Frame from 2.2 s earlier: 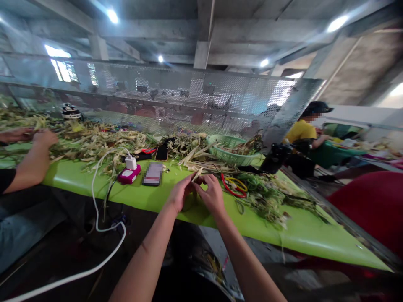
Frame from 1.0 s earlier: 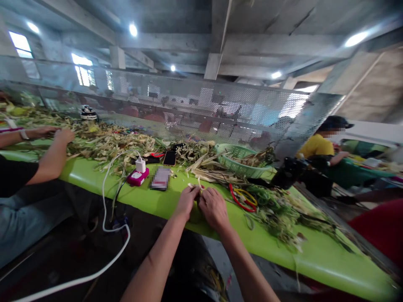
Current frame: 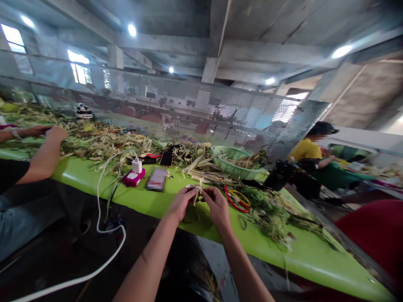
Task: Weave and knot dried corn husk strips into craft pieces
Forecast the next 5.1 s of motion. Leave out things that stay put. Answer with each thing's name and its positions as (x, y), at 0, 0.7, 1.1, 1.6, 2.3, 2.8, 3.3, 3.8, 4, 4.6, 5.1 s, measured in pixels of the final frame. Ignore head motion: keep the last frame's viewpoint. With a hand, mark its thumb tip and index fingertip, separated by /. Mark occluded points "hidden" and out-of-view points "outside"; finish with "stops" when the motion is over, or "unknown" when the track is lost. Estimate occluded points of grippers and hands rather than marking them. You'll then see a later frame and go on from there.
knotted corn husk craft piece: (198, 191) (195, 190) (199, 194) (203, 194) (209, 201) (199, 193) (198, 193) (203, 192) (203, 191) stops
left hand: (199, 189)/(200, 188) (196, 187)/(196, 192) (202, 190)/(201, 197) (207, 196)/(207, 198) (213, 203)/(213, 206) (200, 192)/(202, 189) (200, 190)/(198, 188) (206, 196)/(205, 193) (204, 194)/(204, 192) (203, 194)/(203, 191) (201, 190)/(201, 190)
right hand: (202, 192)/(203, 192) (199, 194)/(201, 200) (205, 190)/(204, 192) (208, 189)/(206, 186) (209, 188)/(209, 191) (204, 190)/(204, 195) (201, 196)/(198, 190) (209, 190)/(209, 191) (209, 189)/(209, 191) (208, 189)/(208, 194) (204, 191)/(203, 191)

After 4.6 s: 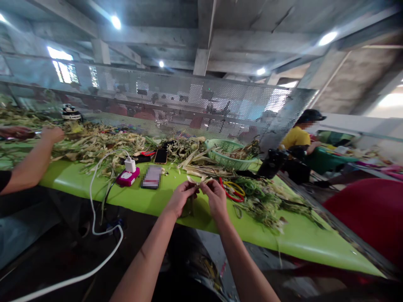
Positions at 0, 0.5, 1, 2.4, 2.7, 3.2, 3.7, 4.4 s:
left hand: (198, 187)/(198, 185) (196, 184)/(197, 184) (196, 184)/(196, 186) (204, 191)/(202, 194) (200, 186)/(200, 190) (195, 184)/(195, 186) (197, 186)/(198, 189) (197, 186)/(198, 190)

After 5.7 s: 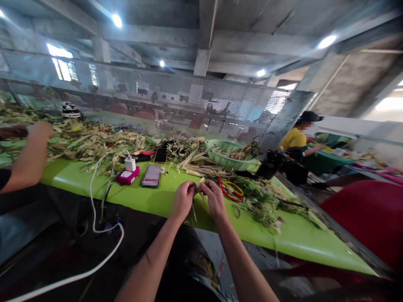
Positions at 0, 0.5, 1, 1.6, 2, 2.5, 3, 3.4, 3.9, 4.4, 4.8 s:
knotted corn husk craft piece: (198, 187) (197, 187) (200, 187) (197, 187) (200, 187) (204, 186) (202, 188) (207, 189) (211, 194) (205, 193) (201, 192)
left hand: (194, 186)/(196, 187) (193, 187)/(193, 186) (199, 187)/(200, 189) (199, 187)/(198, 189) (200, 185)/(198, 188) (203, 189)/(203, 190) (203, 194)/(201, 192) (206, 198)/(208, 191) (204, 204)/(210, 201) (198, 186)/(197, 188) (190, 181)/(190, 180)
right hand: (201, 184)/(200, 188) (200, 184)/(201, 186) (202, 185)/(204, 184) (199, 185)/(200, 185) (203, 183)/(203, 185) (205, 183)/(206, 187) (209, 180)/(209, 184) (214, 180)/(213, 184) (212, 180)/(212, 186) (211, 180)/(210, 184) (210, 181)/(209, 182)

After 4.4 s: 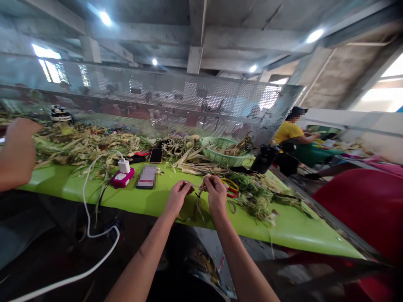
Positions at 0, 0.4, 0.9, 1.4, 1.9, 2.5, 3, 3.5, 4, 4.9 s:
knotted corn husk craft piece: (200, 191) (197, 190) (195, 188) (189, 186) (184, 189) (171, 201) (171, 177) (186, 167) (188, 173) (194, 187)
left hand: (193, 184)/(192, 186) (184, 180)/(185, 179) (197, 186)/(197, 186) (191, 183)/(188, 182) (184, 183)/(183, 185) (172, 195)/(172, 196) (172, 170)/(171, 172) (185, 161)/(184, 163) (188, 166)/(187, 168) (195, 178)/(197, 177)
right hand: (205, 178)/(205, 181) (204, 178)/(204, 180) (199, 181)/(199, 183) (195, 182)/(196, 180) (190, 183)/(188, 183) (159, 180)/(153, 179) (178, 162)/(175, 165) (185, 171)/(186, 170) (190, 176)/(190, 176) (199, 165)/(198, 167)

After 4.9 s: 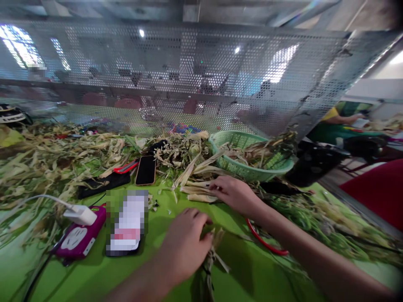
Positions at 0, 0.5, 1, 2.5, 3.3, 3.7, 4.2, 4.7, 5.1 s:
long dried corn husk strip: (200, 190) (197, 191) (193, 188) (192, 171) (197, 172) (195, 174) (203, 175) (183, 173) (184, 175)
left hand: (212, 232)/(216, 228) (208, 205)/(211, 210) (199, 192)/(195, 190) (184, 186)/(184, 185) (197, 191)/(198, 196) (196, 191)/(193, 200) (203, 196)/(200, 203) (189, 186)/(185, 189) (192, 188)/(187, 189)
right hand: (214, 190)/(211, 192) (208, 187)/(209, 190) (208, 187)/(206, 188) (195, 183)/(190, 179) (196, 185)/(197, 188) (195, 186)/(195, 190) (202, 176)/(202, 188) (190, 198)/(185, 194) (192, 191)/(193, 195)

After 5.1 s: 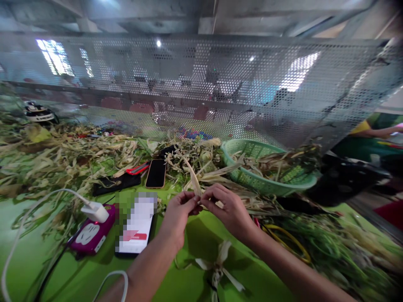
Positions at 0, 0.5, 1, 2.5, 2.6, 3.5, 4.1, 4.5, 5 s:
long dried corn husk strip: (195, 182) (198, 181) (195, 182) (202, 178) (203, 179) (194, 182) (197, 183) stops
left hand: (203, 197)/(198, 197) (204, 197)/(200, 197) (203, 196)/(197, 196) (201, 196)/(199, 194) (201, 196)/(200, 195) (201, 195)/(199, 203) (203, 198)/(204, 202) (205, 197)/(211, 200) (200, 196)/(200, 203)

